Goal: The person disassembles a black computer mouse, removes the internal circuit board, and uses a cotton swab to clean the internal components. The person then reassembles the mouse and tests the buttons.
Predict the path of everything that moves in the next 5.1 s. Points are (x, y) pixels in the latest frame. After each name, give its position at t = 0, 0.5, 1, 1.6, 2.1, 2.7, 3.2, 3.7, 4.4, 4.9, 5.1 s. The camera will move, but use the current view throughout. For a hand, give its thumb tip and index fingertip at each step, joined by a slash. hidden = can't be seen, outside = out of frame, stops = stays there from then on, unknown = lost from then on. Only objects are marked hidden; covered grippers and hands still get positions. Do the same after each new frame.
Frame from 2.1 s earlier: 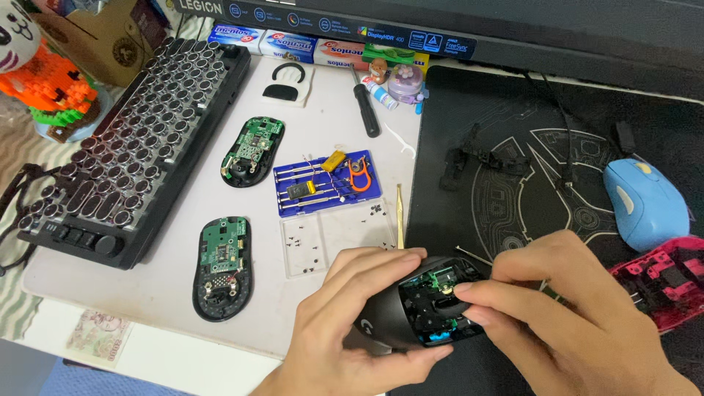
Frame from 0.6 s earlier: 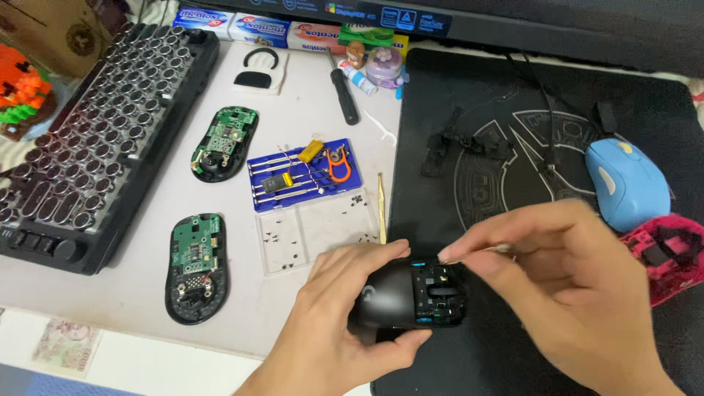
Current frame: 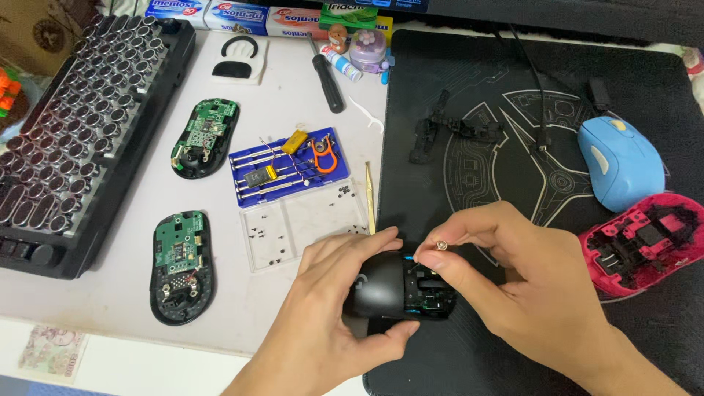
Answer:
small silver screwdriver: (433, 249) (433, 250) (428, 255) (424, 260) (417, 263) hidden hidden hidden hidden (436, 280) (456, 259)
left hand: (412, 328)/(397, 233) (412, 328)/(396, 233) (412, 328)/(398, 232) (413, 327)/(397, 230) (411, 329)/(393, 230) (414, 331)/(396, 232) (413, 329)/(397, 232) (414, 329)/(396, 230) (415, 328)/(398, 231) (415, 330)/(399, 231) (429, 333)/(400, 243)
right hand: (429, 260)/(440, 240) (428, 260)/(437, 243) (424, 267)/(436, 257) (430, 269)/(427, 261) (422, 278)/(415, 252) (442, 264)/(413, 253) (432, 269)/(424, 269) (433, 268)/(411, 245) (440, 264)/(414, 254) (447, 267)/(438, 241) (456, 263)/(462, 227)

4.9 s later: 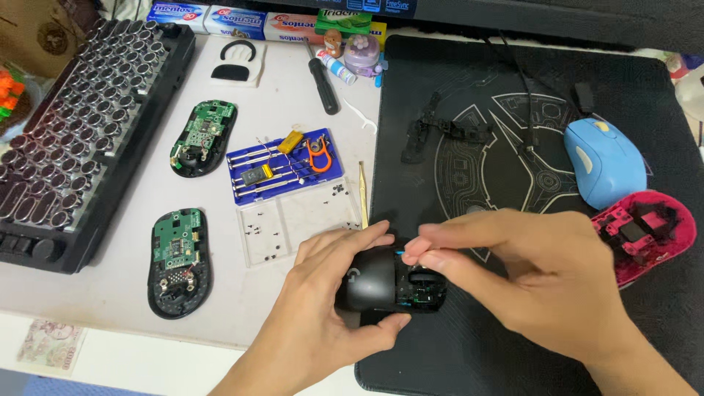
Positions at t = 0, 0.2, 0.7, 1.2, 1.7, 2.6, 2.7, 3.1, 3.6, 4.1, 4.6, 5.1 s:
small silver screwdriver: (418, 265) (436, 245) (462, 203) (454, 211) (426, 264) hidden hidden hidden hidden hidden hidden (433, 259)
left hand: (403, 321)/(388, 225) (415, 321)/(388, 235) (337, 238)/(346, 228) (298, 222)/(318, 203) (394, 318)/(380, 253) (390, 319)/(375, 243) (389, 320)/(373, 240) stops
right hand: (432, 257)/(423, 232) (440, 253)/(445, 219) (471, 208)/(491, 186) (451, 221)/(465, 179) (414, 276)/(423, 262) (422, 288)/(401, 280) (422, 285)/(401, 281) (420, 293)/(394, 275) (424, 276)/(404, 269) (430, 284)/(380, 277) (414, 284)/(389, 264) (438, 259)/(397, 216)

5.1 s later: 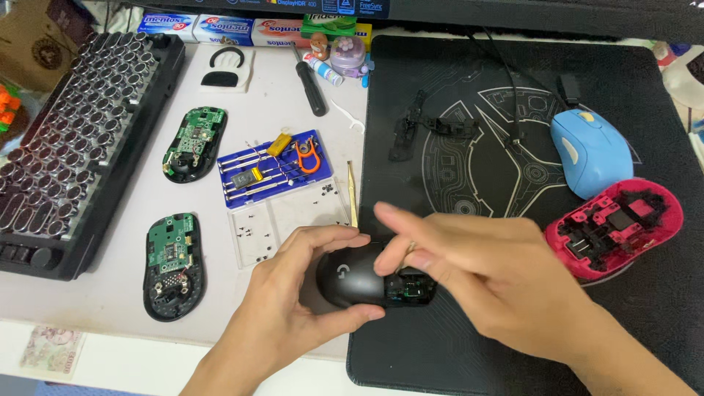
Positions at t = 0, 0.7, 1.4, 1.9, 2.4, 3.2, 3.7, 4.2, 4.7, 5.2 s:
black mouse top shell: (376, 277) (371, 276) (379, 278) (380, 280) (376, 305) (335, 259) (346, 253) (359, 266) (358, 267) (366, 271)
small silver screwdriver: (408, 253) hidden hidden hidden hidden hidden (400, 178) stops
left hand: (378, 315)/(356, 234) (379, 318)/(360, 239) (379, 316)/(368, 236) (380, 322)/(361, 236) (390, 345)/(373, 277) (347, 299)/(308, 244) (356, 282)/(310, 246) (369, 305)/(321, 225) (372, 303)/(327, 238) (374, 311)/(325, 242)
right hand: (418, 254)/(376, 213) (402, 288)/(416, 286) (403, 291)/(427, 303) (397, 296)/(419, 301) (371, 228)/(385, 237) (424, 209)/(393, 176) (383, 265)/(367, 216) (385, 276)/(387, 228) (385, 284)/(384, 219) (388, 290)/(387, 221)

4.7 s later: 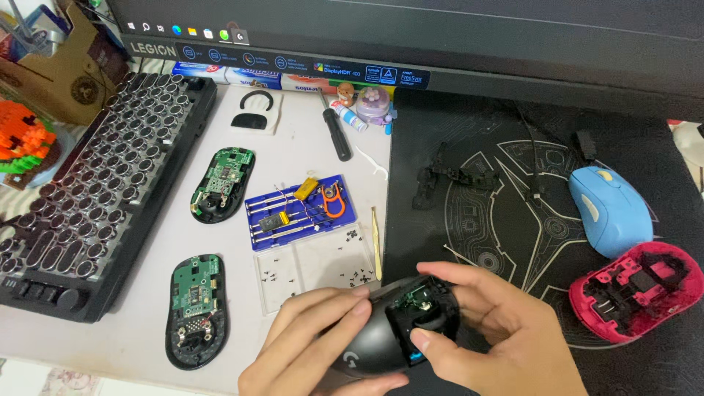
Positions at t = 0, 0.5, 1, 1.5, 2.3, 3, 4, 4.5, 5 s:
black mouse top shell: (394, 327) (403, 333) (406, 335) (390, 333) (381, 322) (387, 317) (392, 324) (384, 317) (377, 314)
small silver screwdriver: (464, 259) (464, 259) (464, 259) (464, 259) (464, 259) (464, 259) (464, 259) (447, 275) (451, 266)
left hand: (414, 371)/(371, 303) (415, 378)/(369, 306) (404, 379)/(371, 305) (367, 368)/(345, 311) (398, 363)/(369, 314) (397, 369)/(360, 288) (395, 390)/(352, 292) (387, 386)/(345, 284) (386, 377)/(338, 285)
right hand: (417, 341)/(414, 272) (421, 350)/(419, 276) (417, 356)/(425, 274) (452, 326)/(397, 329) (422, 313)/(418, 297) (487, 284)/(480, 280) (492, 232)/(491, 223) (469, 276)/(464, 273) (464, 277)/(460, 227)

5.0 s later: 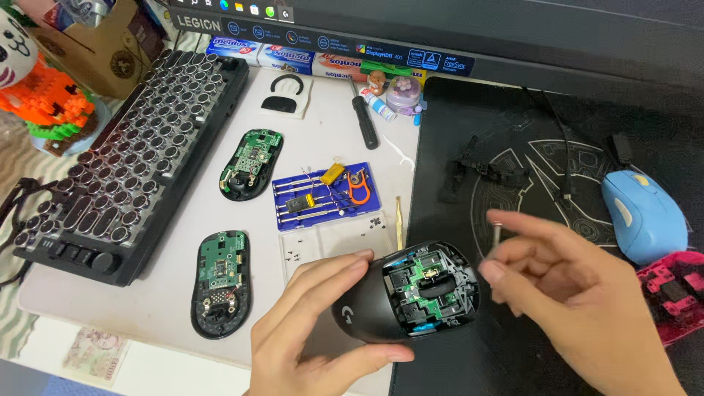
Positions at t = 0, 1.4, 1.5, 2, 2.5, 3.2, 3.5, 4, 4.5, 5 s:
black mouse top shell: (406, 294) (405, 339) (406, 340) (406, 345) (412, 340) (416, 359) (421, 366) (430, 359) (413, 320) (420, 319)
small silver screwdriver: (495, 244) (492, 302) (490, 299) (495, 303) (496, 304) (491, 325) (499, 327) (525, 317) (491, 275) (496, 302)
left hand: (412, 355)/(368, 262) (400, 336)/(415, 294) (399, 340)/(417, 303) (401, 349)/(420, 315) (397, 335)/(416, 308) (405, 346)/(404, 343) (408, 363)/(414, 343) (393, 346)/(424, 328) (372, 310)/(387, 278) (385, 314)/(391, 288)
right hand: (489, 269)/(487, 220) (454, 326)/(489, 341) (453, 325)/(491, 341) (455, 325)/(499, 342) (456, 327)/(495, 341) (454, 343)/(482, 344) (461, 352)/(486, 345) (471, 342)/(508, 346) (487, 296)/(454, 276) (458, 321)/(450, 300)

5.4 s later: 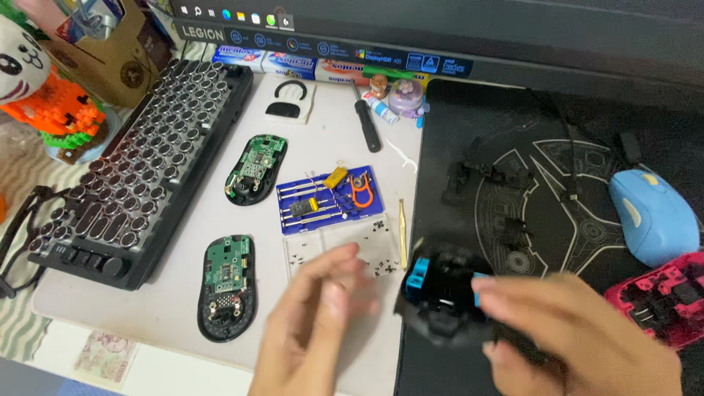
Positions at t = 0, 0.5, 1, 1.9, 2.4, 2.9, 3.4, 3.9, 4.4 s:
black mouse top shell: (445, 297) (403, 291) (404, 292) (412, 305) (416, 308) (412, 310) (419, 310) (416, 309) (412, 311)
small silver screwdriver: (495, 300) (487, 294) (479, 289) (480, 304) (488, 297) (495, 302) (495, 293) stops
left hand: (335, 288)/(355, 252) (363, 288)/(400, 253) (369, 297)/(398, 267) (379, 306)/(402, 266) (382, 309)/(408, 267) (379, 306)/(403, 269) (385, 309)/(418, 277) (384, 324)/(419, 282) (376, 331)/(411, 278)
right hand: (489, 338)/(482, 295) (500, 343)/(492, 295) (450, 313)/(439, 288) (448, 319)/(434, 313) (450, 320)/(437, 310) (446, 326)/(441, 309) (452, 316)/(442, 307) (450, 315)/(434, 299) (448, 328)/(434, 298)

